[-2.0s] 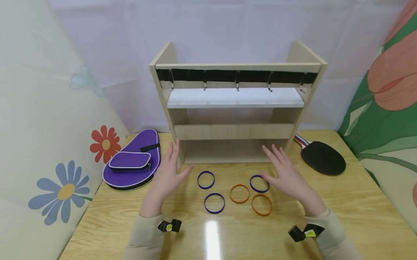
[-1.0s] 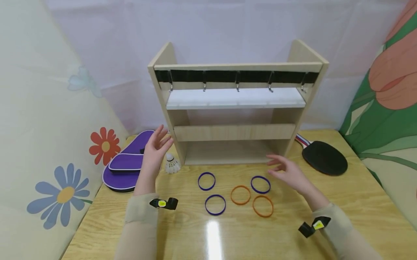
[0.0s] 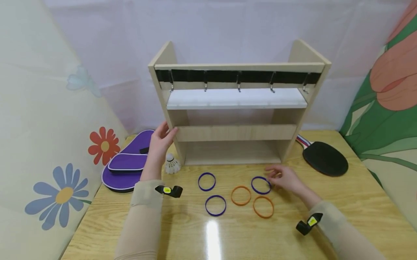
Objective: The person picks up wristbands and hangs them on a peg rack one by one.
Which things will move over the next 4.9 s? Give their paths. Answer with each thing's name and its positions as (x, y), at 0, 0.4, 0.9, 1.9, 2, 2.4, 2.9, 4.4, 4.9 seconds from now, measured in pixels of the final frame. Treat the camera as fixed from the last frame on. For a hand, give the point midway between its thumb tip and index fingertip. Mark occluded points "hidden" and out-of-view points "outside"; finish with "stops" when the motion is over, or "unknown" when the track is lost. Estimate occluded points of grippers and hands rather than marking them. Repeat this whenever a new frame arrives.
blue wristband: (261, 185) (261, 185) (261, 185) (261, 185) (261, 185) (261, 184) (257, 179) (238, 157) (227, 145)
right hand: (252, 174) (252, 176) (252, 178) (253, 177) (253, 176) (253, 175) (250, 172) (234, 155) (225, 145)

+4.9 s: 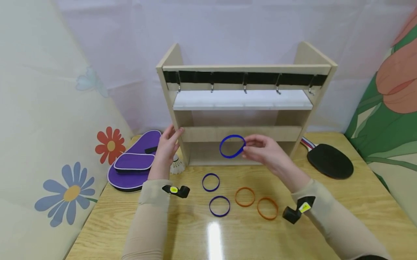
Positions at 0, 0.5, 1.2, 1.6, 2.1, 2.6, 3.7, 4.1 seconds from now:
blue wristband: (233, 146) (223, 133) (209, 119) (201, 112) (192, 104) (187, 98) (183, 103) (181, 103)
right hand: (230, 145) (221, 133) (208, 121) (200, 114) (191, 109) (185, 105) (183, 108) (185, 111)

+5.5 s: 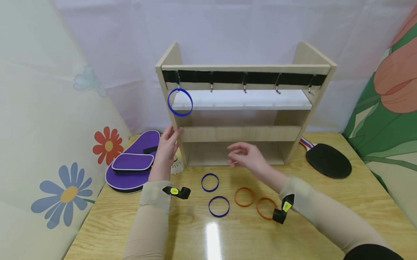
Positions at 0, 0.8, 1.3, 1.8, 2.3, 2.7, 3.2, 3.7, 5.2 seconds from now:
orange wristband: (267, 209) (267, 209) (267, 209) (267, 209) (267, 209) (267, 209) (267, 209) (267, 209) (262, 197)
right hand: (215, 152) (237, 169) (245, 177) (250, 184) (253, 189) (253, 192) (253, 195) (253, 195) (253, 187)

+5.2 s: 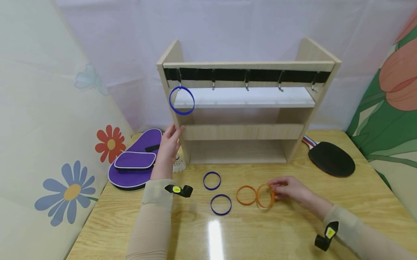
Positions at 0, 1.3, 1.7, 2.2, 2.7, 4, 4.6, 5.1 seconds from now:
orange wristband: (265, 196) (262, 182) (258, 173) (248, 163) (240, 147) (225, 113) (222, 98) (220, 96)
right hand: (255, 186) (254, 175) (254, 168) (245, 160) (238, 146) (223, 116) (219, 106) (217, 103)

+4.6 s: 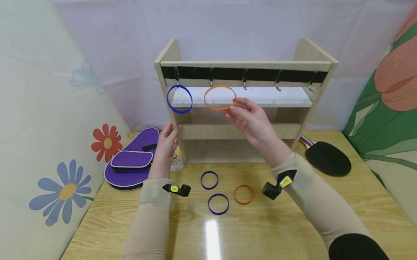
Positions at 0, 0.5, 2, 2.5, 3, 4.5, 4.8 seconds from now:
orange wristband: (220, 97) (217, 95) (211, 98) stops
right hand: (217, 105) (215, 103) (217, 121) (225, 134) (231, 148) (236, 176) (237, 179)

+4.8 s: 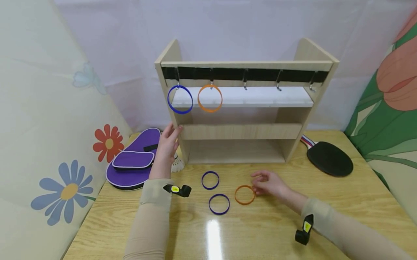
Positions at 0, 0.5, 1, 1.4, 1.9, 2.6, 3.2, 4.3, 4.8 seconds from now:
orange wristband: (244, 194) (244, 194) (244, 194) (244, 194) (245, 195) (246, 193) (248, 188) (251, 172) (251, 164)
right hand: (238, 179) (238, 183) (237, 185) (237, 186) (237, 185) (239, 186) (240, 182) (245, 168) (246, 160)

